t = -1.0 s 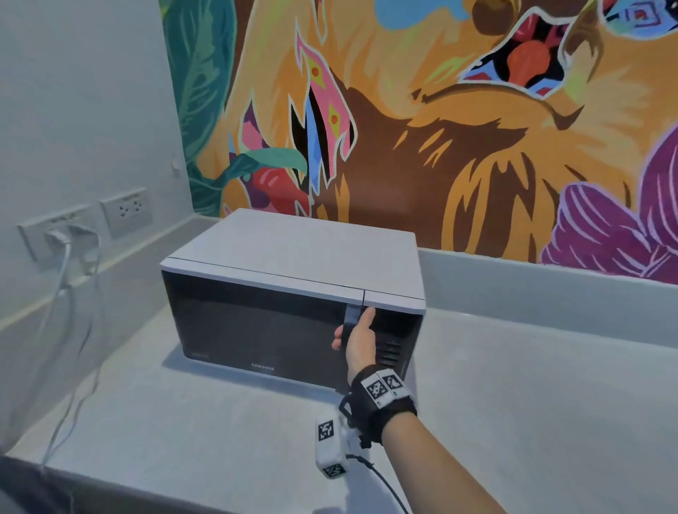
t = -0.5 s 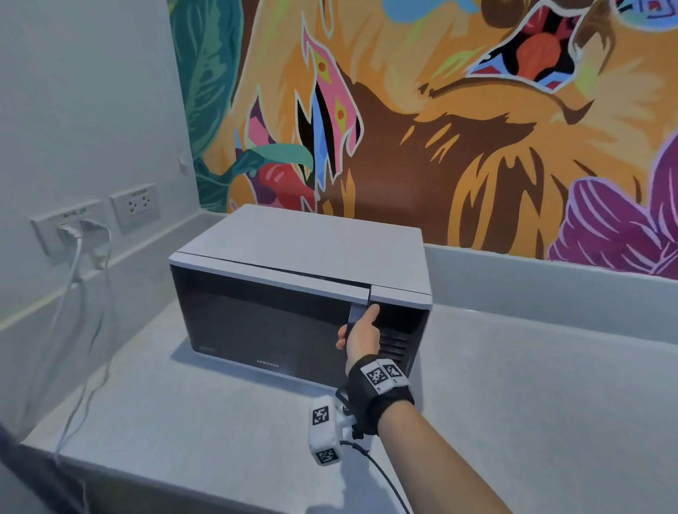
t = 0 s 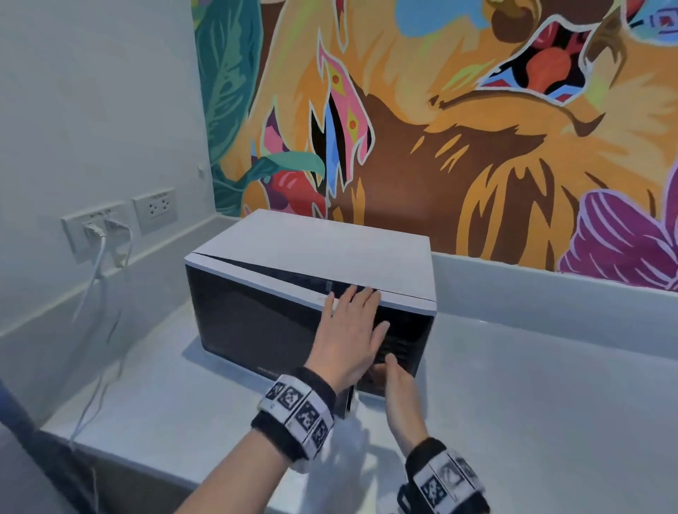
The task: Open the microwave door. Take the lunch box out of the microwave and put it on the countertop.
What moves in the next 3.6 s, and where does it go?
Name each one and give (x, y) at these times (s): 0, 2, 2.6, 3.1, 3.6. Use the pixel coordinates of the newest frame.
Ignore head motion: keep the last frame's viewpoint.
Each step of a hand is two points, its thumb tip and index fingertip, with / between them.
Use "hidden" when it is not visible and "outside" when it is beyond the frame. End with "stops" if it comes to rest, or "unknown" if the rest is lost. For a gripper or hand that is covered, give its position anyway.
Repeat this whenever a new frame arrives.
black microwave door: (278, 326) (165, 348) stops
clear lidded lunch box: hidden (293, 309) (430, 440) (483, 397) (482, 390)
left hand: (384, 322)/(373, 302) (270, 304)/(268, 312) (407, 435)/(382, 403) (469, 392)/(438, 374) (466, 382)/(438, 365)
right hand: (392, 354)/(364, 370) (315, 315)/(312, 312) (466, 452)/(470, 438) (521, 395)/(532, 394) (515, 394)/(528, 390)

